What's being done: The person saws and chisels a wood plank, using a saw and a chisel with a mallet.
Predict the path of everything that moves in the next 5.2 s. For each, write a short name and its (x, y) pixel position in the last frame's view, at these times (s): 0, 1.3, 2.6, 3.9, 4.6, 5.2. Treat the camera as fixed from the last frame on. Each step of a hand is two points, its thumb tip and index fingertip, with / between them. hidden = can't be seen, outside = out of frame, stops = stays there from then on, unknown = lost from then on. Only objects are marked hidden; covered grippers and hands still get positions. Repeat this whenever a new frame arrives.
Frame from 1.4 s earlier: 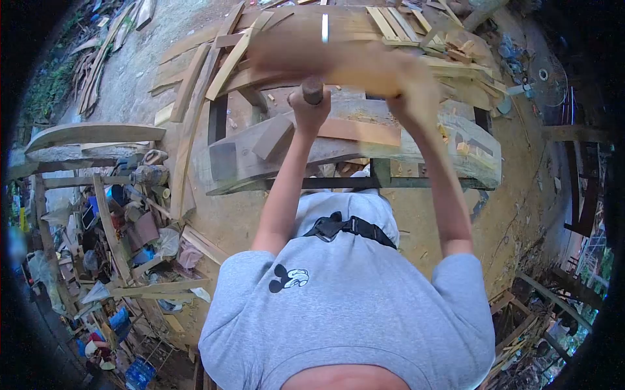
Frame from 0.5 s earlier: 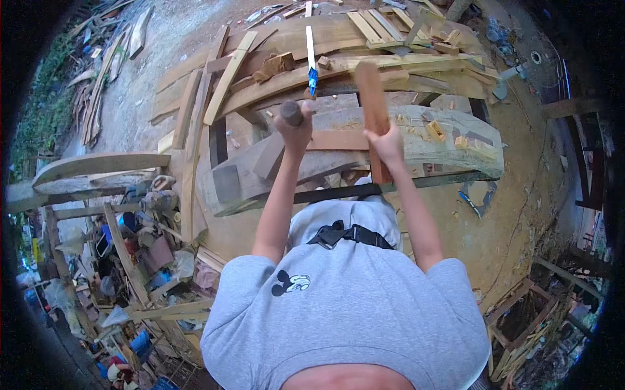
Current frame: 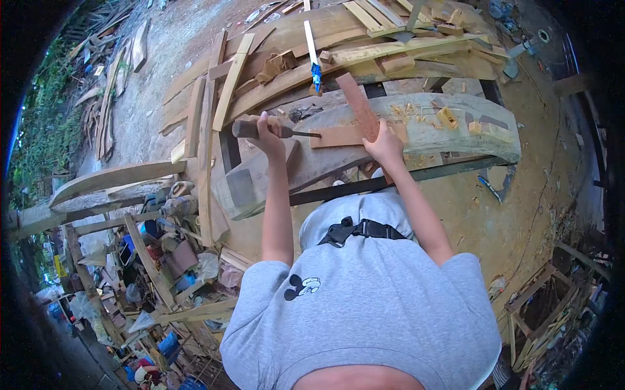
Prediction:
chisel with dark wooden handle: (274, 132) (283, 133) (287, 134) (291, 132) (294, 113) (298, 128)
left hand: (266, 113)/(264, 124) (282, 112)/(283, 123) (291, 114)/(289, 124) (295, 112)/(294, 122) (298, 94)/(301, 106) (304, 111)/(306, 121)

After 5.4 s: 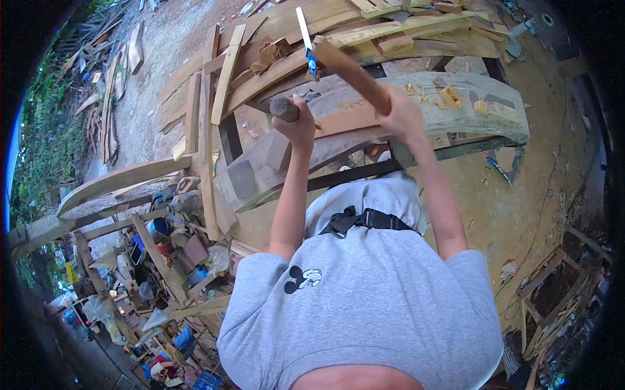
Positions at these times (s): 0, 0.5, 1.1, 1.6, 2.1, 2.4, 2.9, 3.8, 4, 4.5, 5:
reddish wooden block mallet: (357, 80) (322, 90) (334, 50) (338, 54) (315, 100) outside (486, 55) (368, 114) stops
right hand: (380, 110)/(382, 83) (373, 72)/(350, 50) (314, 75)/(298, 19) (323, 63)/(311, 21) (354, 93)/(323, 70) (340, 64)/(356, 3) (361, 136)/(398, 82) (361, 96)/(366, 71) unknown

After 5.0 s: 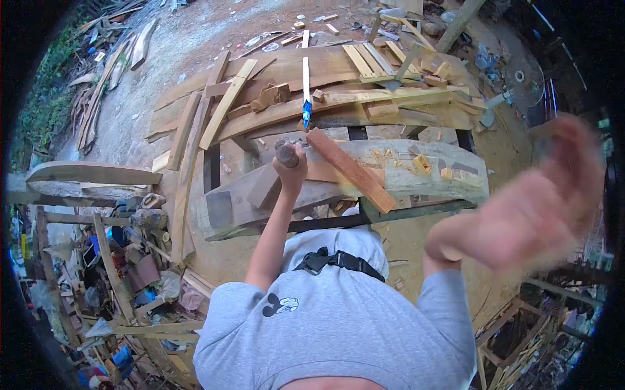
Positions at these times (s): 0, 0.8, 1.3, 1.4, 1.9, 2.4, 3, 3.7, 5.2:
reddish wooden block mallet: (351, 170) (351, 170) (351, 170) (351, 170) (351, 170) (351, 170) (351, 170) (364, 92) (439, 81)

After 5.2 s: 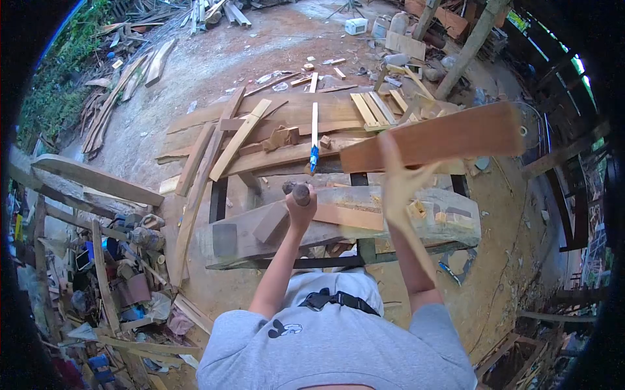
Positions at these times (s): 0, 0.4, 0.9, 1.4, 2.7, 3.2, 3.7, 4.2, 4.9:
chisel with dark wooden handle: (302, 197) (302, 195) (301, 193) (305, 198) (282, 194) (268, 208) (269, 207) (266, 203) (277, 204)
reddish wooden block mallet: (435, 139) (426, 127) (413, 134) (360, 172) (359, 192) (349, 204) stops
left hand: (310, 190)/(308, 195) (310, 185)/(309, 195) (312, 186)/(309, 192) (313, 186)/(311, 192) (293, 182)/(289, 188) (258, 192)/(262, 201) (255, 190)/(260, 201) (244, 187)/(252, 196) (273, 184)/(276, 197)
right hand: (394, 142)/(433, 132) (369, 142)/(400, 122) (374, 155)/(395, 129) (363, 164)/(372, 147) (355, 210)/(370, 191) (351, 223)/(359, 203) stops

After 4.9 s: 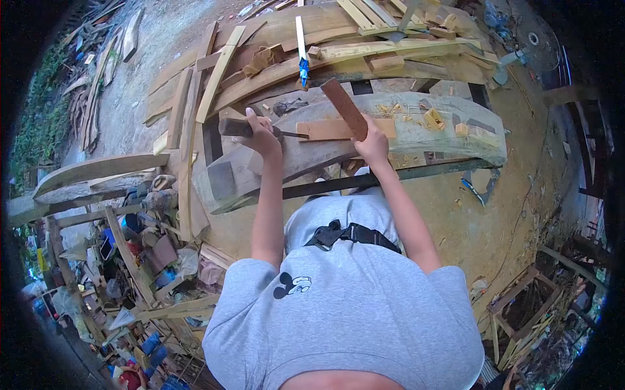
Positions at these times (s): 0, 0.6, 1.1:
chisel with dark wooden handle: (259, 131) (268, 121) (275, 112)
left hand: (248, 110)/(256, 123) (265, 100)/(274, 113) (278, 95)/(286, 104)

